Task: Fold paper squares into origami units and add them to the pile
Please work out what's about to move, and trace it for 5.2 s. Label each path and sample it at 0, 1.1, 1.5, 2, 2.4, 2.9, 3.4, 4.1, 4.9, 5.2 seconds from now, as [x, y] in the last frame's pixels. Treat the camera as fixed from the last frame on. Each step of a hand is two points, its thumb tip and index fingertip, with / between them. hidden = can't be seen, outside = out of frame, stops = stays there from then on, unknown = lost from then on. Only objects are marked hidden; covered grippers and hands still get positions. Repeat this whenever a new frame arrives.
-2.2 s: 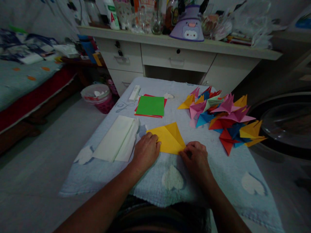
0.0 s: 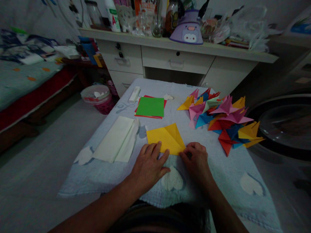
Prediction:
left hand: [168, 169]/[169, 151] [168, 172]/[171, 154] [168, 172]/[173, 154] [169, 174]/[174, 154] [169, 174]/[172, 154] [168, 174]/[171, 154] [157, 171]/[161, 153] [151, 160]/[154, 152] [153, 163]/[155, 154] [150, 157]/[154, 150]
right hand: [182, 152]/[183, 155] [185, 152]/[186, 153] [194, 156]/[192, 153] [185, 154]/[189, 152] [191, 153]/[191, 148] [178, 165]/[170, 154] [169, 164]/[166, 153] [159, 170]/[158, 153] [188, 171]/[185, 157] [194, 162]/[192, 161]

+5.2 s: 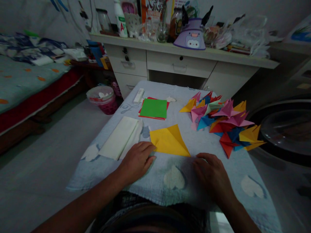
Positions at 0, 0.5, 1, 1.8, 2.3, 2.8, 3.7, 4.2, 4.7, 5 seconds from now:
left hand: [153, 156]/[157, 150] [152, 137]/[160, 131] [153, 142]/[161, 140] [161, 153]/[163, 143] [159, 154]/[165, 150] [166, 161]/[167, 161] [163, 149]/[158, 156] [161, 149]/[158, 152] [160, 147]/[158, 150] [160, 147]/[158, 149]
right hand: [196, 163]/[194, 162] [170, 151]/[166, 138] [186, 156]/[178, 152] [185, 156]/[181, 155] [186, 155]/[183, 155] [185, 158]/[181, 157] [184, 155]/[183, 157] stops

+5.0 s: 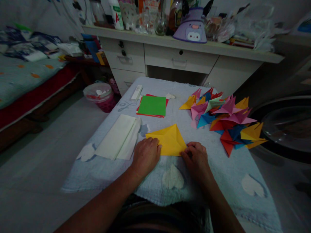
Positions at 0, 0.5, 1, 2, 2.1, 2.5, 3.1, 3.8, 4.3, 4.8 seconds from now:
left hand: [159, 146]/[157, 148] [159, 146]/[157, 147] [159, 146]/[157, 147] [171, 176]/[171, 154] stops
right hand: [183, 152]/[184, 155] [183, 152]/[184, 155] [183, 152]/[184, 155] [183, 152]/[184, 155] [183, 152]/[184, 155] [183, 153]/[184, 155] [184, 152]/[184, 155] [191, 153]/[192, 156] [178, 154]/[185, 145] [186, 153]/[194, 140]

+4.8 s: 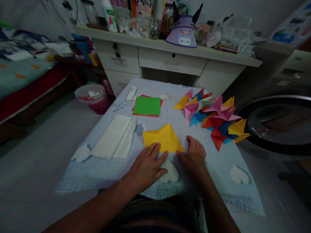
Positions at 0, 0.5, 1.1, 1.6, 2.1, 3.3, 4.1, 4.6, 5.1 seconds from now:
yellow paper square being folded: [163, 139] [164, 140] [163, 140] [163, 140] [163, 140] [164, 140] [166, 133] [166, 139] [165, 140]
left hand: [165, 171]/[168, 152] [165, 171]/[168, 152] [159, 168]/[162, 153] [148, 169]/[149, 153] [148, 169]/[149, 154] [149, 137]/[156, 138] [151, 151]/[158, 136] [160, 154]/[162, 151] unknown
right hand: [180, 149]/[187, 137] [191, 149]/[192, 136] [173, 161]/[165, 152] [158, 169]/[155, 153] [175, 166]/[173, 154] [165, 151]/[160, 146] [181, 153]/[176, 149] [182, 153]/[180, 153] [182, 151]/[178, 152]

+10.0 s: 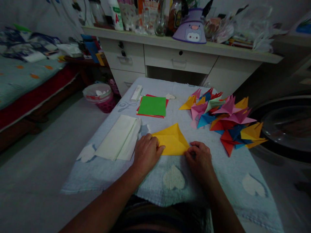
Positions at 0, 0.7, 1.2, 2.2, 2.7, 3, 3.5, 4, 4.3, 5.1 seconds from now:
left hand: [162, 147]/[157, 148] [162, 146]/[157, 148] [162, 147]/[157, 147] [176, 176]/[178, 153] [176, 176]/[177, 154] [176, 176]/[177, 154] [176, 175]/[177, 154] stops
right hand: [188, 151]/[187, 154] [188, 152]/[187, 153] [187, 152]/[187, 154] [188, 151]/[188, 154] [192, 150]/[191, 153] [192, 154]/[191, 154] [193, 152]/[191, 153] [193, 155]/[191, 153] [193, 153]/[191, 153] [186, 152]/[193, 151]

